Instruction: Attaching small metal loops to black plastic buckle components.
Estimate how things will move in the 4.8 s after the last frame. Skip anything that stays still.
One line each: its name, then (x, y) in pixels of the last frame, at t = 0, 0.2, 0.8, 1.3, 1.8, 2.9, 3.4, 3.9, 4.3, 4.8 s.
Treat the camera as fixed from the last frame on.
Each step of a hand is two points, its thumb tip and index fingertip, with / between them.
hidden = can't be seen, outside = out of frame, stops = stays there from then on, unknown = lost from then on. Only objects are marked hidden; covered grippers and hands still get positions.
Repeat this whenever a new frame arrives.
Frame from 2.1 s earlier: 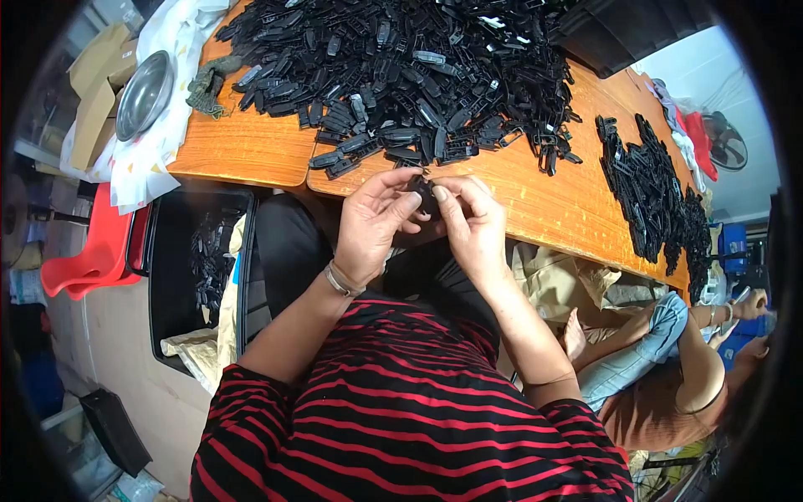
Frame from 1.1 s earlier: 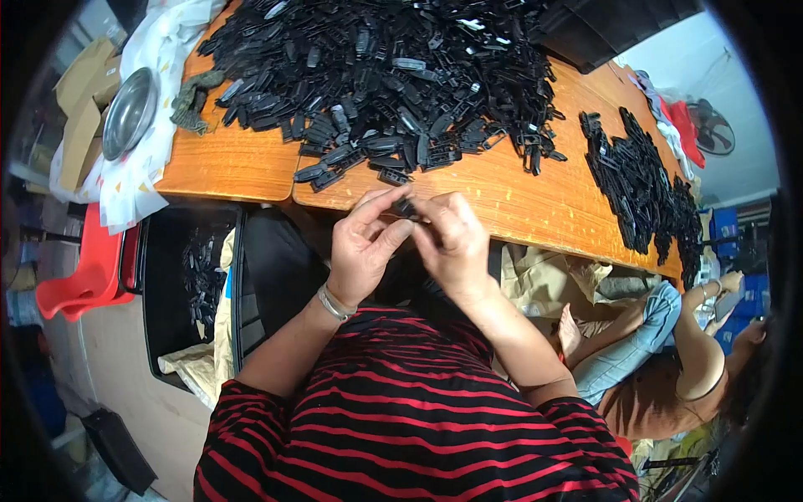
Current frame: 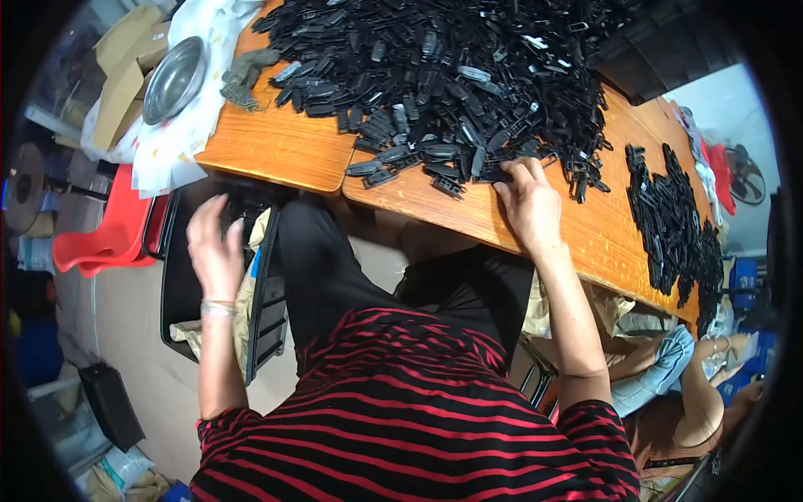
black plastic buckle: (380, 177) (380, 177) (378, 186) (398, 200) (412, 199) hidden hidden hidden hidden hidden
small metal loop: hidden (515, 175) (470, 198) (415, 208) (428, 207) hidden hidden hidden hidden hidden
black plastic buckle: (448, 187) (448, 187) (448, 187) (448, 187) (448, 187) (448, 187) (438, 210) (421, 206) (444, 211) (447, 204)
small metal loop: hidden hidden hidden hidden hidden hidden hidden (544, 162) (558, 165) (462, 223)
left hand: (232, 223)/(221, 197) (350, 196)/(346, 176) (369, 191)/(371, 174) (399, 214)/(397, 189) (407, 208)/(409, 179) (262, 200)/(278, 206) (436, 222)/(442, 198) (415, 209)/(420, 201) (437, 213)/(443, 208) (437, 207)/(445, 202)
right hand: (501, 185)/(506, 167) (507, 178)/(520, 170) (470, 207)/(483, 201) (416, 222)/(419, 202) (425, 219)/(429, 195) (465, 201)/(471, 187) (450, 217)/(439, 221) (552, 168)/(548, 153) (563, 173)/(560, 160) (464, 234)/(469, 211)

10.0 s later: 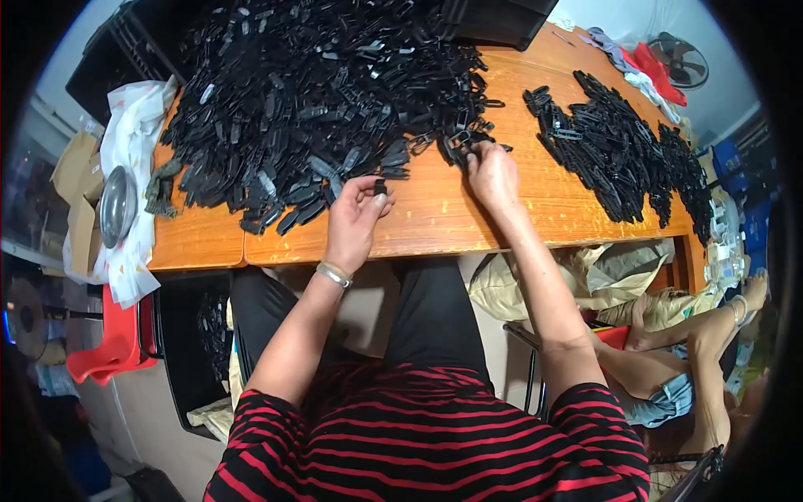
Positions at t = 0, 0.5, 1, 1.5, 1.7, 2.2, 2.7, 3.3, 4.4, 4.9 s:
black plastic buckle: (379, 188) (385, 192) (385, 200) (391, 211) (389, 213) (373, 244) hidden hidden hidden hidden
small metal loop: (469, 153) (420, 196) (416, 195) (405, 213) (404, 218) hidden hidden hidden hidden hidden
black plastic buckle: hidden hidden hidden hidden hidden hidden hidden (323, 207) (337, 215) (373, 228)
small metal loop: hidden (459, 170) (459, 170) (459, 170) (459, 170) (459, 170) (459, 170) (455, 161) (430, 210) (378, 233)
left hand: (381, 194)/(380, 182) (387, 203)/(386, 182) (383, 203)/(384, 183) (386, 217)/(390, 195) (384, 219)/(388, 196) (374, 243)/(388, 236) (261, 270)/(279, 284) (192, 296)/(182, 281) (327, 226)/(320, 215) (361, 246)/(358, 227)
right hand: (470, 156)/(475, 149) (428, 193)/(432, 191) (416, 206)/(422, 195) (403, 227)/(406, 209) (401, 229)/(403, 211) (386, 261)/(402, 227) (339, 293)/(340, 262) (460, 171)/(470, 160) (436, 217)/(443, 202) (381, 245)/(382, 225)

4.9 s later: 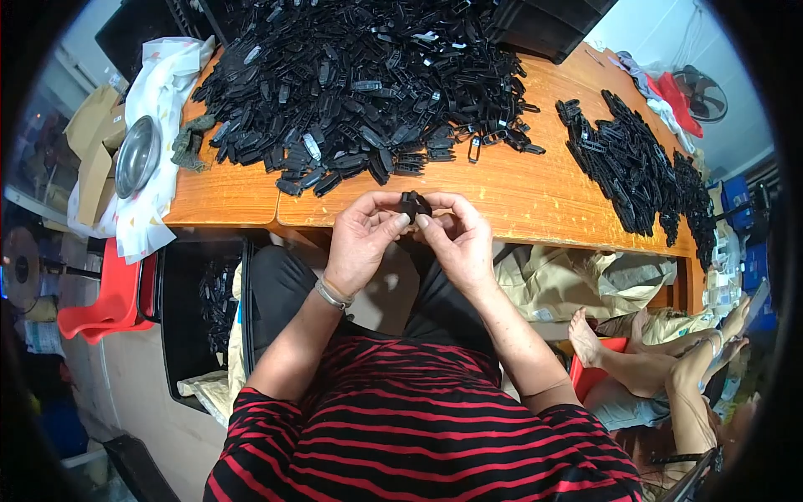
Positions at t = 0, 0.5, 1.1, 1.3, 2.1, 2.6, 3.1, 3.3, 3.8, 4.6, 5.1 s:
black plastic buckle: (410, 205) (399, 220) hidden hidden hidden hidden hidden hidden hidden hidden hidden
small metal loop: (424, 206) (413, 226) hidden hidden hidden hidden hidden hidden hidden hidden hidden
black plastic buckle: hidden hidden hidden hidden (356, 170) (376, 188) (400, 200) (397, 203) (398, 208) hidden hidden
small metal loop: (474, 149) (474, 149) (474, 149) (474, 149) (450, 185) (460, 192) (414, 201) (410, 206) (408, 214) hidden hidden
left hand: (405, 217)/(404, 199) (405, 230)/(405, 209) (314, 244)/(326, 260) (195, 280)/(184, 270) (356, 175)/(348, 165) (380, 196)/(370, 176) (398, 213)/(398, 190) (395, 216)/(395, 192) (396, 220)/(395, 192) (245, 244)/(261, 258) (345, 197)/(356, 183)
right hand: (421, 219)/(424, 200) (412, 234)/(416, 217) (345, 292)/(341, 253) (456, 182)/(458, 171) (457, 189)/(456, 180) (465, 199)/(469, 187) (414, 215)/(416, 195) (409, 219)/(412, 200) (408, 226)/(411, 207) (399, 239)/(405, 213) (500, 141)/(494, 128)

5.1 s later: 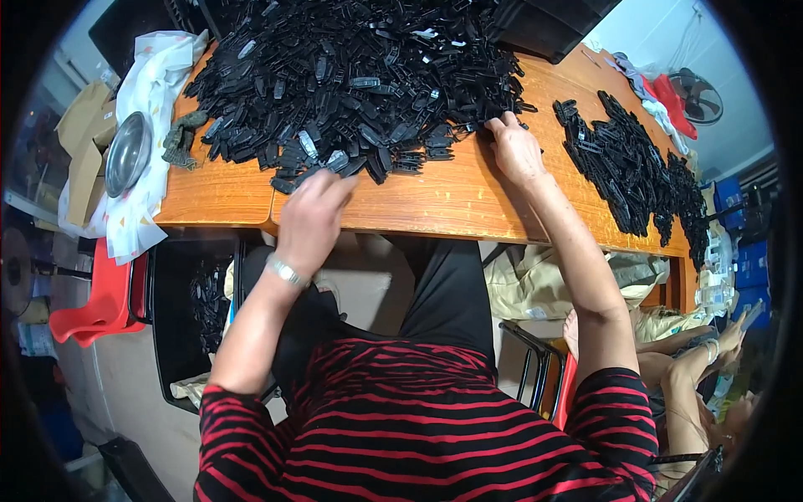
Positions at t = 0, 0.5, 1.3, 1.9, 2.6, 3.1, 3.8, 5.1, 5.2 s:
black plastic buckle: hidden (379, 182) (374, 198) (390, 205) (388, 219) (392, 226) hidden hidden hidden
small metal loop: hidden (473, 185) (419, 214) (404, 211) (404, 224) (404, 233) hidden hidden hidden
left hand: (342, 196)/(353, 181) (381, 197)/(382, 192) (377, 206)/(368, 185) (390, 214)/(387, 197) (396, 234)/(390, 207) (386, 234)/(387, 213) (381, 232)/(396, 243) (377, 170)/(391, 154) (376, 165)/(390, 152)
right hand: (497, 139)/(491, 127) (469, 186)/(480, 179) (419, 228)/(425, 219) (407, 224)/(412, 209) (399, 240)/(406, 223) (399, 246)/(403, 224) (377, 266)/(386, 228) (468, 169)/(472, 162) (470, 171)/(470, 163)

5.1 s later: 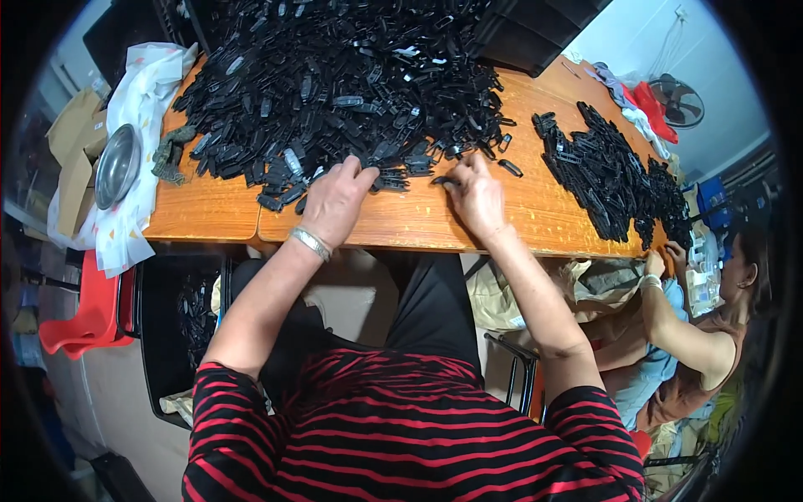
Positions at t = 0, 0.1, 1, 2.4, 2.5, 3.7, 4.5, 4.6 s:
black plastic buckle: hidden hidden (395, 202) (389, 217) (388, 218) hidden hidden hidden
small metal loop: (443, 181) (444, 184) (455, 209) hidden hidden hidden hidden hidden
black plastic buckle: hidden hidden (394, 185) (394, 185) (394, 185) (390, 199) stops
small metal loop: hidden hidden (458, 170) (458, 170) (458, 170) (451, 183) (446, 210) (452, 212)
left hand: (360, 185)/(374, 170) (360, 181)/(373, 168) (396, 205)/(400, 192) (391, 216)/(401, 212) (390, 214)/(402, 216) (383, 200)/(384, 189) (385, 213)/(384, 196) (385, 208)/(381, 193)
right hand: (449, 183)/(452, 175) (451, 185)/(451, 177) (456, 219)/(466, 202) (397, 233)/(406, 212) (398, 231)/(410, 208) (452, 189)/(460, 178) (453, 206)/(442, 197) (460, 208)/(450, 198)

